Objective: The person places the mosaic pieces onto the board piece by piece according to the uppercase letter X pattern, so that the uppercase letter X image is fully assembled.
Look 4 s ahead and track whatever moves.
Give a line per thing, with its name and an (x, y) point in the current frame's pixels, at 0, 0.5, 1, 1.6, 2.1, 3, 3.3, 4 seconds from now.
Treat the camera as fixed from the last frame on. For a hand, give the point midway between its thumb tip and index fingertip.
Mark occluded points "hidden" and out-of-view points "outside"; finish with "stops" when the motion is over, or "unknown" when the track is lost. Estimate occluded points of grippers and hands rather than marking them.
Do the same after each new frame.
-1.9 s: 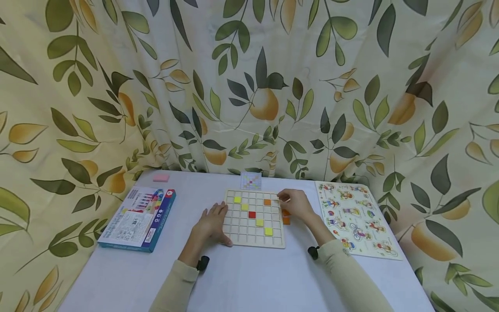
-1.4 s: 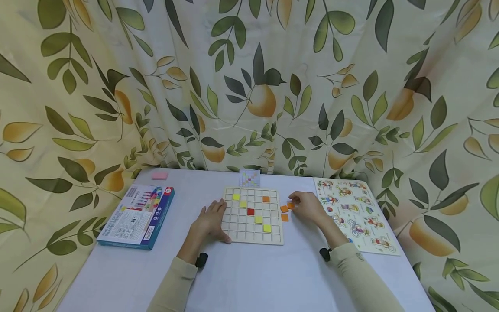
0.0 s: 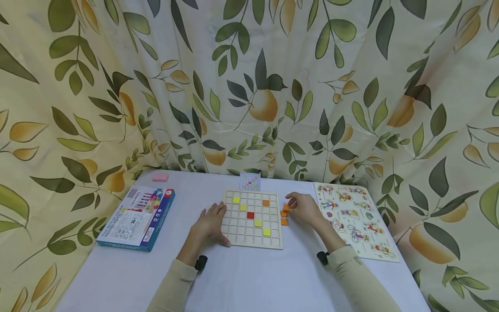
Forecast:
orange square mosaic tile: (287, 207) (276, 206) (267, 205) (260, 207) stops
right hand: (296, 204) (284, 203) (275, 203) (269, 205) (268, 206) (284, 208) (292, 210) (295, 210)

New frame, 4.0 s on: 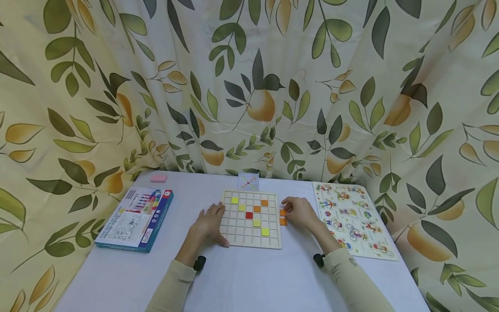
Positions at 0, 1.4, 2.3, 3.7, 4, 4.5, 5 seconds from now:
orange square mosaic tile: (283, 212) (274, 207) (262, 209) (241, 221) stops
right hand: (294, 210) (283, 203) (270, 207) (250, 219) stops

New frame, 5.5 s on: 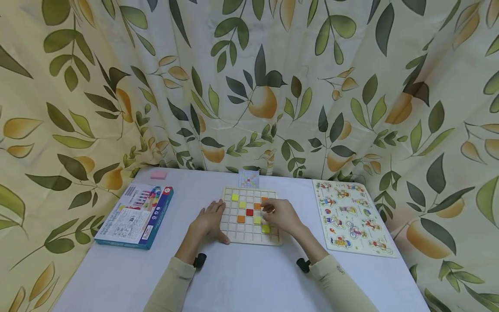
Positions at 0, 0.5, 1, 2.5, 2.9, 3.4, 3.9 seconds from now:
orange square mosaic tile: (283, 219) (284, 219) (283, 219) (259, 216) (247, 219) (236, 223) (232, 226)
right hand: (271, 210) (292, 219) (295, 220) (268, 213) (256, 217) (245, 221) (243, 223)

